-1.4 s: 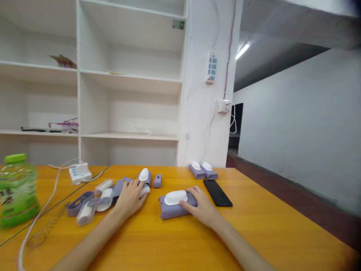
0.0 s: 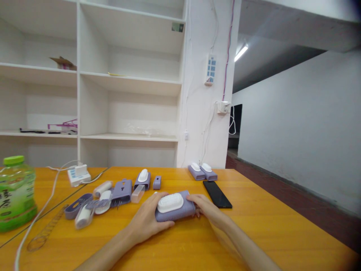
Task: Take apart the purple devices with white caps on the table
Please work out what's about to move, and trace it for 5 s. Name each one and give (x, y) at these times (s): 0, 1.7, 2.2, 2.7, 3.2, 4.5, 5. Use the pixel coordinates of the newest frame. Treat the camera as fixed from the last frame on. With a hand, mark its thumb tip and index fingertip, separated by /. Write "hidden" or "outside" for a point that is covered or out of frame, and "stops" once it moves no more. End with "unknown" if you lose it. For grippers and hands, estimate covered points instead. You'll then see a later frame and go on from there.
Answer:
purple device body: (172, 210) (171, 209) (170, 213) (170, 211) (168, 211) (150, 195) (148, 195)
white oval brush cap: (170, 202) (170, 199) (169, 204) (169, 202) (167, 201) (149, 188) (148, 187)
purple end cap: (190, 204) (189, 204) (189, 208) (189, 205) (196, 203) (207, 202) (201, 198)
metal coil spring: hidden hidden hidden hidden hidden (192, 204) (176, 205)
purple slotted plate: hidden hidden hidden hidden hidden (180, 204) (170, 204)
left hand: (171, 224)/(170, 196) (171, 223)/(170, 194) (168, 229)/(168, 197) (168, 227)/(167, 196) (167, 223)/(165, 195) (148, 203)/(148, 182) (169, 219)/(173, 196)
right hand: (187, 196)/(187, 207) (188, 193)/(189, 206) (188, 200)/(187, 210) (187, 198)/(189, 208) (195, 193)/(194, 206) (203, 196)/(210, 203) (177, 209)/(175, 203)

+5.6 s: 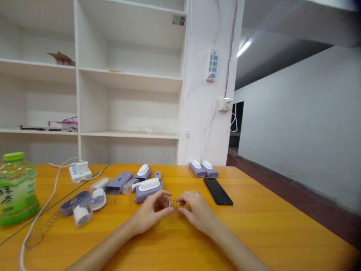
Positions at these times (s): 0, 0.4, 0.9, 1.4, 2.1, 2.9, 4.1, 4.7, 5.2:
purple device body: (149, 192) (149, 192) (149, 192) (149, 192) (149, 192) (149, 192) (149, 192) (138, 188) (174, 203)
white oval brush cap: (149, 184) (149, 184) (149, 184) (149, 184) (149, 184) (149, 184) (149, 184) (138, 181) (176, 194)
purple end cap: (202, 195) (202, 195) (192, 201) (177, 214) (177, 213) (179, 206) (126, 211) (120, 204) (124, 201)
metal coil spring: (175, 204) (178, 201) (178, 215) hidden hidden hidden hidden hidden hidden
left hand: (173, 209)/(172, 197) (172, 203)/(170, 204) (178, 234)/(177, 204) (173, 214)/(173, 215) (170, 210)/(172, 217) (164, 201)/(165, 200) (128, 213)/(139, 200) (127, 207)/(132, 198) (131, 202)/(141, 186)
right hand: (180, 208)/(178, 205) (181, 204)/(179, 200) (188, 219)/(186, 190) (174, 232)/(169, 203) (173, 233)/(167, 196) (174, 221)/(175, 191) (186, 211)/(176, 204) (135, 197)/(143, 173) (185, 216)/(180, 182)

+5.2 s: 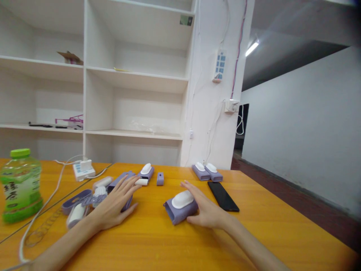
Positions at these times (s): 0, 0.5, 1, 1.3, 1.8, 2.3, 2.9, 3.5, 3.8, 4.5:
purple device body: (181, 209) (180, 212) (183, 233) (177, 241) (175, 244) (176, 243) (173, 248) (171, 248) (167, 267) (170, 243)
white oval brush cap: (182, 199) (182, 201) (182, 218) (176, 225) (174, 226) (174, 226) (172, 230) (171, 232) (168, 242) (167, 224)
left hand: (133, 204)/(144, 188) (163, 218)/(170, 198) (175, 237)/(171, 205) (176, 258)/(172, 204) (174, 248)/(171, 205) (175, 250)/(171, 201) (162, 256)/(170, 204) (166, 257)/(170, 207) (163, 226)/(169, 209) (167, 214)/(164, 211)
right hand: (190, 222)/(184, 185) (178, 213)/(187, 187) (182, 243)/(182, 196) (177, 252)/(176, 201) (175, 247)/(173, 203) (175, 249)/(172, 202) (178, 263)/(172, 206) (178, 262)/(168, 206) (181, 234)/(165, 209) (166, 242)/(168, 210)

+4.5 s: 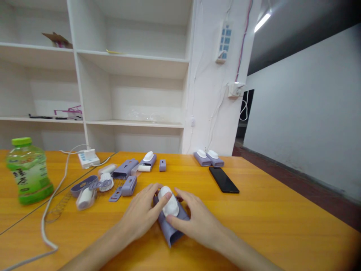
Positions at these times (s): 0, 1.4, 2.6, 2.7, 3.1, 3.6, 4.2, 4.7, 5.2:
purple device body: (171, 219) (182, 210) (179, 209) (179, 209) (178, 210) (177, 208) (177, 208) (189, 193) (189, 192)
white oval brush cap: (169, 202) (170, 217) (166, 214) (167, 213) (165, 215) (163, 215) (160, 212) (155, 197) (154, 196)
left hand: (169, 195)/(167, 193) (174, 193)/(178, 201) (172, 194)/(182, 206) (171, 195)/(181, 206) (169, 195)/(177, 212) (170, 192)/(178, 204) (168, 191)/(178, 201) (162, 187)/(163, 184) (162, 185)/(162, 188)
right hand: (169, 219)/(171, 192) (184, 185)/(184, 181) (177, 206)/(180, 179) (177, 203)/(179, 180) (180, 213)/(178, 181) (178, 216)/(179, 178) (176, 217)/(180, 178) (192, 188)/(188, 172) (198, 184)/(189, 181)

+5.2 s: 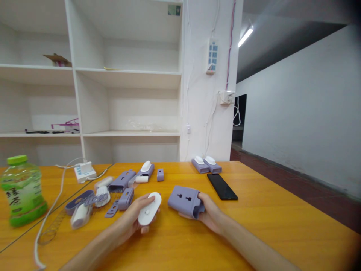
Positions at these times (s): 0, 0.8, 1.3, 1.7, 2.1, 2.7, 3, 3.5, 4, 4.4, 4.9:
purple device body: (185, 202) (185, 204) (179, 206) (178, 208) (178, 208) (179, 208) (179, 208) (178, 209) (180, 201) (178, 202) (169, 193)
white oval brush cap: (149, 209) (169, 233) (167, 240) (167, 242) (167, 244) (152, 208) (151, 202) (152, 200) (146, 200) (151, 210) (151, 204)
left hand: (157, 196)/(158, 200) (176, 230)/(181, 215) (178, 244)/(183, 229) (176, 248)/(182, 231) (172, 264)/(188, 243) (159, 200)/(164, 203) (158, 202)/(159, 194) (158, 195)/(161, 193) (144, 205)/(153, 189) (162, 221)/(160, 193) (160, 204)/(156, 181)
right hand: (192, 193)/(184, 190) (192, 197)/(185, 193) (186, 201)/(179, 198) (185, 203)/(178, 198) (186, 206)/(177, 198) (185, 206)/(177, 198) (184, 205)/(177, 199) (184, 205)/(177, 199) (189, 201)/(181, 191) (191, 211)/(181, 188) (174, 218)/(176, 193)

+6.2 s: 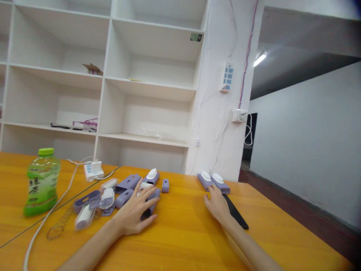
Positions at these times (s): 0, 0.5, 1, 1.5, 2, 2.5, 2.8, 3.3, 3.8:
purple device with white cap: (206, 181) (200, 182) (200, 229) (194, 231) (202, 229) (196, 227) (195, 226) stops
clear plastic cover: hidden hidden (181, 232) (173, 234) (169, 216) (166, 203) stops
small white roller: hidden hidden hidden hidden (183, 230) (181, 237) (180, 240) (181, 243) (176, 242)
left hand: (153, 215)/(162, 200) (175, 250)/(182, 245) (177, 260)/(182, 218) (181, 260)/(184, 219) (162, 213)/(174, 199) (180, 254)/(187, 232) (178, 257)/(185, 236) (180, 258)/(187, 236) (173, 261)/(185, 228)
right hand: (208, 194)/(206, 188) (198, 198)/(200, 188) (202, 245)/(206, 208) (194, 256)/(195, 211) (206, 252)/(205, 209) (201, 248)/(200, 208) (191, 254)/(194, 210) (191, 255)/(194, 209) (194, 251)/(197, 207)

